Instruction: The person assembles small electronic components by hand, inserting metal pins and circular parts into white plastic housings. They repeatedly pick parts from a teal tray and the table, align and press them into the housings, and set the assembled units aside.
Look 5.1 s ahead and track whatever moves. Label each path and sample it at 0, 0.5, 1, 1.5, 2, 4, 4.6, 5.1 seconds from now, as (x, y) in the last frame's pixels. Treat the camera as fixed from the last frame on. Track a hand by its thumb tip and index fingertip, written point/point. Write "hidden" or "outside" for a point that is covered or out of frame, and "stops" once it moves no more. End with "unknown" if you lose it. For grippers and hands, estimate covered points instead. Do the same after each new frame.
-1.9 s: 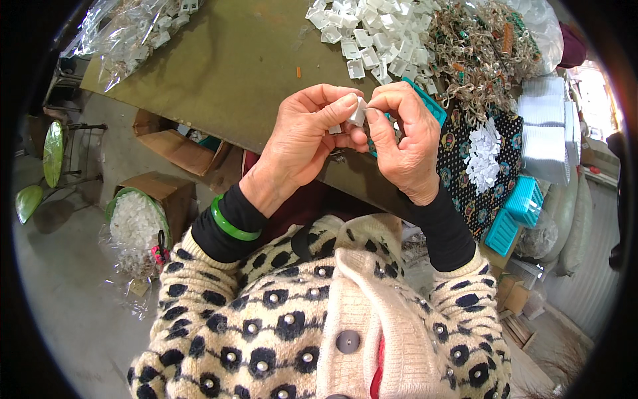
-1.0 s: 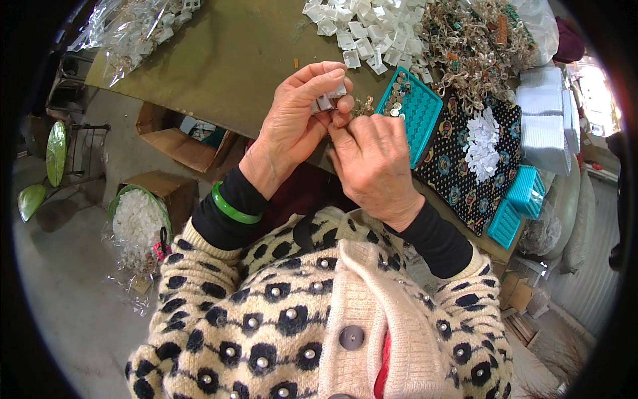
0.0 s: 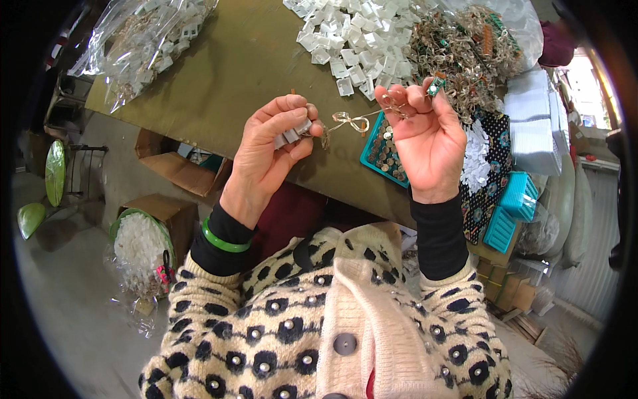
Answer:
bunch of assembled white housings: (293, 134) (308, 124) (322, 147) (319, 172) (316, 168) (308, 138) stops
coiled wire with small circuit board: (364, 118) (358, 119) (350, 116) (347, 142) (345, 137) (354, 141) (360, 148) (350, 133)
left hand: (299, 110)/(300, 104) (344, 127)/(346, 112) (334, 117)/(335, 115) (328, 135)/(333, 147) (324, 127)/(328, 147) (336, 137)/(340, 113) (334, 140)/(333, 117) (343, 139)/(334, 120)
right hand: (444, 92)/(429, 83) (364, 121)/(366, 101) (352, 128)/(358, 116) (353, 146)/(356, 141) (360, 140)/(362, 138) (355, 127)/(356, 119) (365, 129)/(363, 132) (356, 139)/(358, 131)

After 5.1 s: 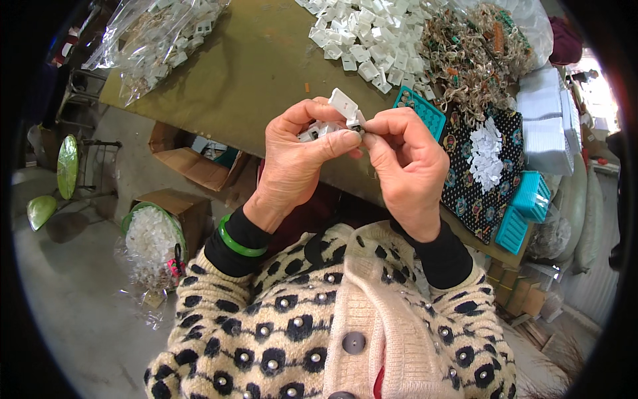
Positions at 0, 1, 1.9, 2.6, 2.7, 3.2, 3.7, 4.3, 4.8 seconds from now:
bunch of assembled white housings: (319, 131) (333, 142) (295, 135) (313, 141) (314, 141) (322, 156) (323, 147) (323, 137) (323, 135)
coiled wire with small circuit board: (359, 130) (362, 168) (337, 148) (337, 131) (339, 147) (357, 171) (342, 187) (340, 177) (341, 174)
white hinged plastic housing: (350, 114) (345, 106) (328, 105) (320, 102) (321, 101) (344, 121) (338, 131) (350, 124) (355, 120)
left hand: (351, 135)/(343, 116) (344, 114)/(347, 112) (328, 120)/(315, 104) (317, 111)/(317, 97) (316, 111)/(313, 90) (330, 129)/(339, 116) (338, 144)/(334, 129) (341, 138)/(345, 119) (345, 138)/(349, 114)
right hand: (365, 135)/(367, 128) (366, 127)/(373, 121) (351, 131)/(357, 133) (343, 132)/(349, 133) (343, 136)/(348, 137) (413, 108)/(412, 108) (406, 96)/(405, 93) (413, 106)/(409, 100) (403, 106)/(401, 102)

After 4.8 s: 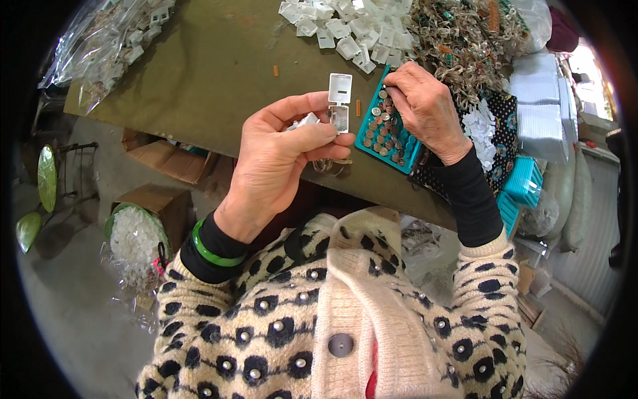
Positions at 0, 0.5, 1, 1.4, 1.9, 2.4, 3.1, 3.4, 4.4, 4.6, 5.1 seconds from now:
bunch of assembled white housings: (304, 122) (315, 124) (319, 136) (320, 129) (310, 150) (314, 121) (308, 133) (314, 131) (320, 162) (318, 141) (336, 168)
coiled wire with small circuit board: (326, 165) (330, 164) (333, 174) (348, 183) (346, 166) (344, 168) (351, 165) (358, 162) (355, 172) (357, 178) (354, 186)
white hinged plastic housing: (340, 104) (350, 103) (358, 116) (346, 123) (347, 101) (344, 106) (353, 119) (359, 117) (361, 124) (362, 132) (360, 143)
small button cell battery: (386, 87) (348, 117) (356, 130) (354, 123) (351, 113) hidden hidden hidden (358, 132) (365, 136) hidden
small button cell battery: hidden hidden hidden hidden (386, 103) (351, 111) hidden hidden (359, 125) (365, 130) hidden
left hand: (329, 124)/(332, 97) (348, 125)/(341, 103) (354, 139)/(349, 118) (340, 131)/(340, 121) (335, 118)/(341, 99) (328, 117)/(339, 104) (336, 128)/(342, 117) (343, 129)/(349, 116) (338, 132)/(349, 113) (343, 139)/(352, 119) (344, 132)/(348, 130)
right hand: (392, 86)/(390, 81) (364, 120)/(357, 110) (369, 136)/(371, 130) (397, 98)/(397, 91) (389, 106)/(392, 102) (356, 112)/(363, 102) (356, 128)/(361, 117) (366, 116)/(363, 104) (374, 112)/(372, 93) (374, 114)/(375, 101) (346, 143)/(351, 119)

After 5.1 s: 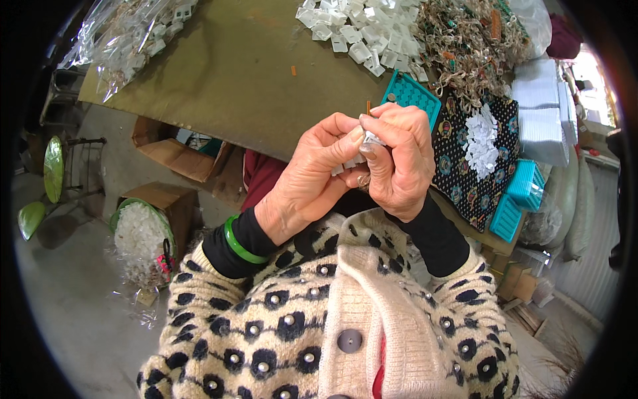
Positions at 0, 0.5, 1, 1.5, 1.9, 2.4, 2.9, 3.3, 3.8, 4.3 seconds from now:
bunch of assembled white housings: (348, 164) (327, 152) (331, 153) (337, 155) (340, 155) (346, 153) (326, 137) hidden hidden hidden
coiled wire with small circuit board: (364, 181) (360, 161) (360, 169) (358, 177) (363, 174) (360, 174) hidden hidden hidden hidden
white hinged plastic housing: (371, 140) (351, 126) (358, 129) (365, 134) (369, 134) (370, 136) (346, 133) hidden hidden hidden
left hand: (356, 129)/(360, 128) (340, 128)/(340, 110) (346, 125)/(352, 112) (352, 126)/(362, 116) (357, 124)/(366, 116) (361, 123)/(369, 121) (365, 133)/(354, 125) unknown
right hand: (358, 140)/(363, 117) (431, 152)/(435, 137) (463, 146)/(466, 145) (393, 133)/(400, 131) (379, 131)/(386, 126) (386, 132)/(388, 131) (397, 145)/(400, 143) (409, 155)/(411, 155) (411, 92)/(414, 92) (424, 57)/(418, 52)

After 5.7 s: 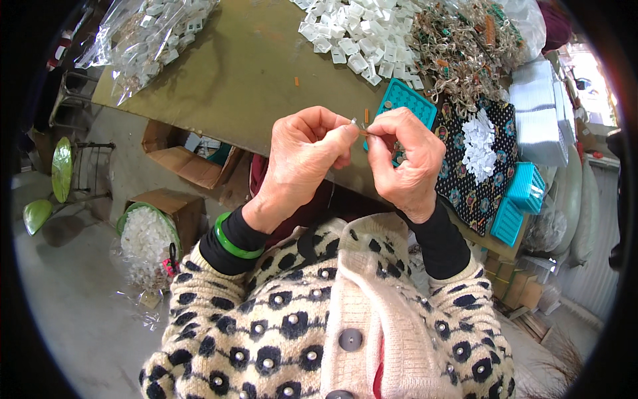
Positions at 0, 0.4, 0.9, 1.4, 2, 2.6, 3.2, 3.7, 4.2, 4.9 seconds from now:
coiled wire with small circuit board: (359, 127) (366, 131) (375, 145) (366, 141) (379, 124) (400, 102) (390, 129) (372, 132) (359, 128) (350, 126)
white hinged plastic housing: hidden hidden hidden hidden (317, 39) (370, 117) (371, 117) (363, 112) (349, 112) (338, 106)
left hand: (352, 127)/(350, 133) (359, 132)/(357, 141) (360, 134)/(360, 150) (355, 126)/(357, 143) (318, 41)/(323, 26) (361, 127)/(364, 113) (358, 137)/(364, 110) (358, 135)/(355, 112) (349, 128)/(339, 117) (334, 114)/(339, 101)
right hand: (376, 136)/(377, 131) (375, 143)/(375, 126) (380, 155)/(385, 137) (371, 147)/(375, 140) (380, 133)/(383, 131) (405, 113)/(407, 101) (398, 137)/(404, 133) (378, 140)/(380, 136) (365, 136)/(372, 134) (356, 133)/(356, 145)

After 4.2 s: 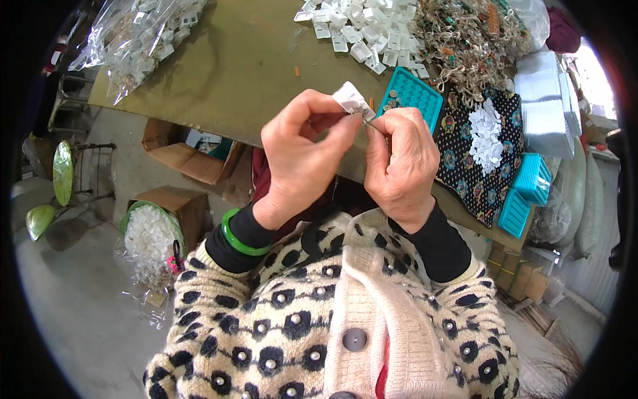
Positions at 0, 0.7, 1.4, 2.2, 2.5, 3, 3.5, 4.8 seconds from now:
coiled wire with small circuit board: (365, 118) (355, 116) (375, 131) (354, 143) (348, 142) (358, 119) (379, 132) (368, 126)
white hinged plastic housing: (354, 102) (341, 96) (377, 117) (363, 134) (355, 134) (364, 106) (384, 118) (372, 120)
small button cell battery: hidden hidden hidden hidden (419, 96) (414, 115) (387, 130) hidden
left hand: (354, 118)/(344, 107) (338, 103)/(343, 90) (374, 143)/(372, 126) (359, 149)/(361, 134) (353, 144)/(356, 131) (356, 125)/(357, 99) (381, 141)/(377, 119) (370, 131)/(367, 121)
right hand: (371, 126)/(378, 124) (362, 123)/(362, 135) (383, 138)/(379, 128) (395, 93)/(401, 94) (421, 98)/(420, 93) (419, 120)/(417, 112) (394, 134)/(393, 121) (398, 118)/(395, 110)

